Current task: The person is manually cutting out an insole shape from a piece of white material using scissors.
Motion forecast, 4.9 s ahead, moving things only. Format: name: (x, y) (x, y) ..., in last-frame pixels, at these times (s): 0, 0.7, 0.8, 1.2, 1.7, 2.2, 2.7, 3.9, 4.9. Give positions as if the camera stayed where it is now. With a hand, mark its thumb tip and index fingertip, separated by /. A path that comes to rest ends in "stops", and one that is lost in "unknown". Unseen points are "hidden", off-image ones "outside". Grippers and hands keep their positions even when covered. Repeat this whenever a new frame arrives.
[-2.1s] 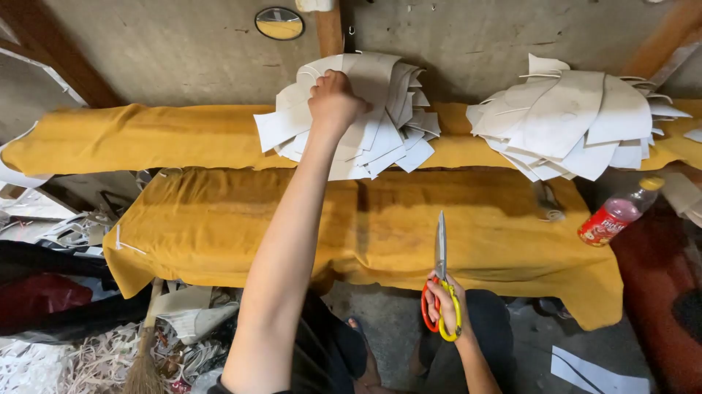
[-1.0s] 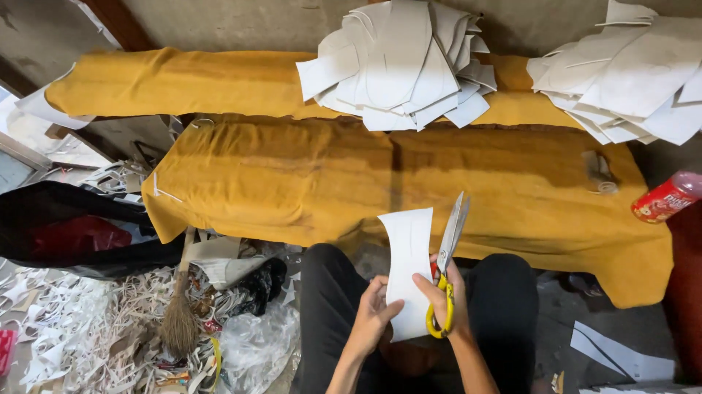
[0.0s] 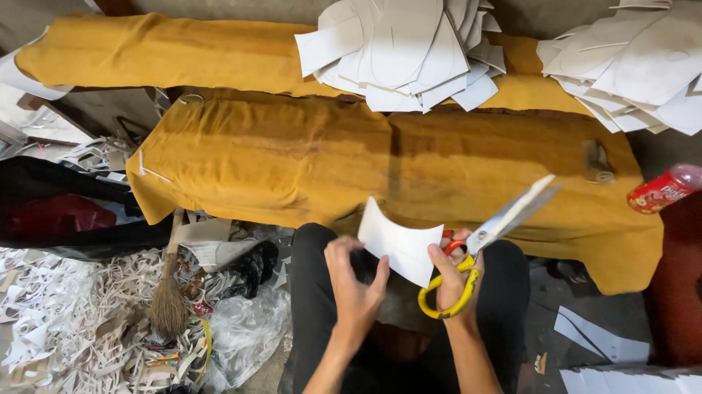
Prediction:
scissors with red and yellow handles: (474, 245) (456, 289) (457, 293) (451, 341) (435, 338) stops
white sheet with insole outline: (399, 244) (367, 242) (364, 239) (364, 237) (371, 231) (373, 235) (371, 240) (377, 242) (385, 240)
left hand: (386, 261)/(365, 246) (399, 274)/(391, 264) (396, 273)/(391, 264) (393, 276)/(378, 250) (408, 277)/(384, 244) (409, 280)/(382, 244) (409, 281)/(379, 247) (410, 286)/(380, 245) (413, 292)/(388, 246)
right hand: (434, 254)/(453, 239) (419, 299)/(433, 287) (424, 300)/(435, 290) (434, 361)/(432, 337) (417, 354)/(420, 331) (416, 348)/(416, 334) (419, 347)/(415, 337) (414, 354)/(417, 343) (414, 352)/(417, 342)

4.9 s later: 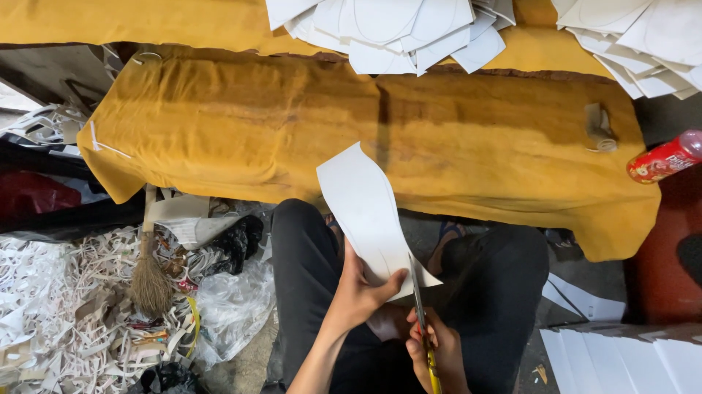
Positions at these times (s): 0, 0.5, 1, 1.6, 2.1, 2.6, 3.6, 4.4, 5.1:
scissors with red and yellow handles: (421, 320) (418, 322) (419, 321) (418, 322) (421, 327) (419, 329) (424, 338) (418, 338) (421, 348)
white sheet with insole outline: (370, 219) (355, 204) (363, 212) (367, 216) (371, 219) (371, 220) (381, 236) (384, 239) (389, 253)
left hand: (403, 278)/(373, 225) (384, 252)/(373, 225) (393, 263)/(377, 231) (387, 260)/(369, 227) (391, 261)/(377, 232) (391, 261)/(374, 231) (402, 269)/(393, 258) (394, 249)/(389, 244) (403, 265)/(396, 258)

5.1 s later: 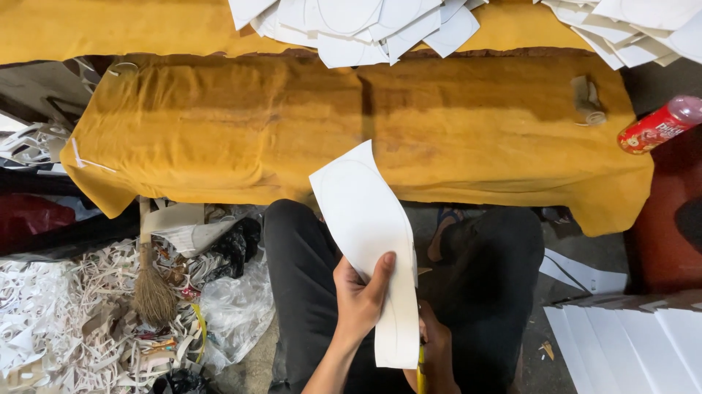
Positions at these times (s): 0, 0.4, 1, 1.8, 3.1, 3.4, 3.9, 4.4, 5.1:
scissors with red and yellow handles: (420, 339) (423, 346) (427, 346) (425, 337) (428, 312) stops
white sheet with insole outline: (377, 247) (378, 251) (386, 264) (385, 269) (392, 287) (390, 290) (383, 285) (394, 285) (390, 285)
left hand: (392, 259)/(386, 252) (387, 258)/(385, 250) (399, 258)/(396, 260) (394, 251)/(392, 257) (402, 267)/(399, 278) (400, 271)/(399, 275) (395, 269)/(392, 272) (402, 278)/(400, 283) (398, 276)/(397, 274)
right hand: (390, 326)/(402, 304) (399, 329)/(409, 307) (414, 308)/(408, 306) (411, 322)/(410, 302) (406, 320)/(413, 302) (407, 323)/(414, 308) (403, 334)/(410, 321) (409, 334)/(413, 300) (405, 337)/(415, 304)

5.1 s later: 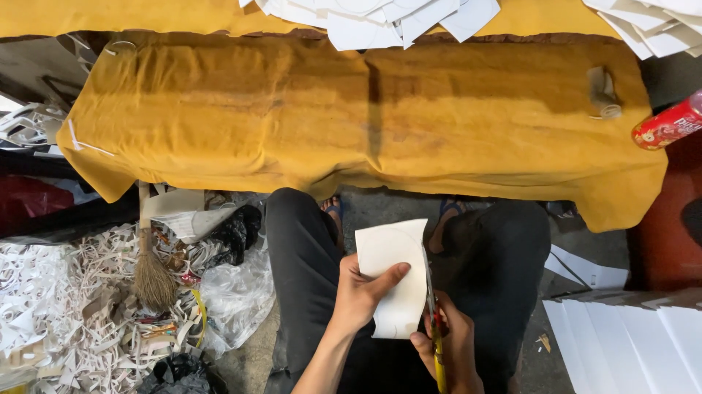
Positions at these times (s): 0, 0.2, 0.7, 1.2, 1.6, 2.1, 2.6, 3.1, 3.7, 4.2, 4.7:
scissors with red and yellow handles: (433, 311) (435, 311) (436, 307) (433, 294) (434, 296) (435, 300) (435, 308) (441, 308) (443, 309) (449, 302) (445, 294)
white sheet with insole outline: (396, 278) (397, 279) (396, 274) (395, 280) (394, 277) (389, 290) (383, 293) (376, 296) (368, 300) (380, 279) (379, 258)
left hand: (404, 269)/(403, 267) (405, 268)/(404, 272) (403, 261)/(404, 269) (407, 261)/(406, 269) (405, 256)/(406, 262) (405, 271)/(404, 275) (402, 276)/(396, 281) (402, 285)/(401, 285) (401, 290)/(383, 293) (352, 293)/(356, 284) (403, 308)/(423, 296)
right hand: (409, 331)/(419, 296) (409, 327)/(420, 299) (411, 325)/(424, 301) (412, 312)/(419, 295) (411, 310)/(422, 298) (413, 321)/(422, 299) (412, 329)/(425, 306) (418, 330)/(432, 298) (416, 340)/(435, 300) (423, 327)/(445, 294) (414, 317)/(439, 285)

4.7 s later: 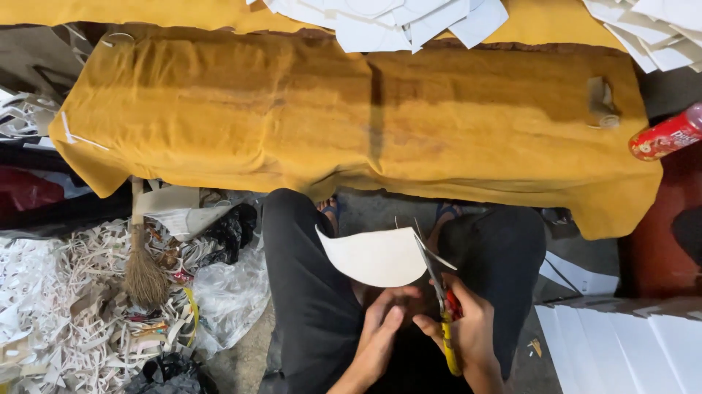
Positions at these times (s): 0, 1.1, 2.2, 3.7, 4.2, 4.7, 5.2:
scissors with red and yellow handles: (441, 293) (435, 302) (434, 310) (429, 308) (426, 314) (426, 312) (426, 308)
white sheet with insole outline: (375, 257) (360, 249) (354, 233) (356, 224) (348, 218) (361, 224) (362, 222)
left hand: (399, 308)/(418, 295) (411, 275)/(400, 259) (399, 274)/(396, 260) (391, 268)/(389, 255) (379, 259)/(381, 258) (379, 263)/(382, 256) (387, 265)/(385, 266)
right hand: (410, 317)/(434, 284) (409, 327)/(424, 293) (407, 337)/(425, 299) (402, 340)/(419, 298) (398, 341)/(414, 300) (400, 334)/(416, 301) (405, 335)/(415, 301)

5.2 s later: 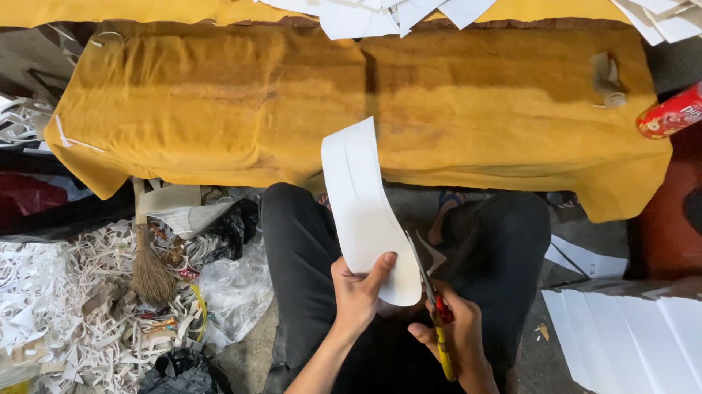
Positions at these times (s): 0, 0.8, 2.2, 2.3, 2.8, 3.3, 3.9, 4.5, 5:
white sheet with insole outline: (364, 214) (353, 216) (371, 219) (369, 214) (377, 221) (375, 225) (380, 237) (377, 250) (385, 252)
left hand: (390, 257)/(389, 258) (388, 259)/(383, 244) (387, 248)/(388, 249) (389, 249)/(390, 248) (395, 255)/(393, 251) (388, 248)/(388, 250) (391, 258)/(391, 253) (388, 260)/(387, 257) (395, 267)/(396, 263)
right hand: (410, 327)/(420, 293) (405, 327)/(429, 287) (408, 327)/(429, 288) (407, 326)/(427, 288) (412, 324)/(428, 291) (404, 331)/(427, 293) (401, 340)/(421, 292) (397, 336)/(417, 290) (391, 333)/(415, 288)

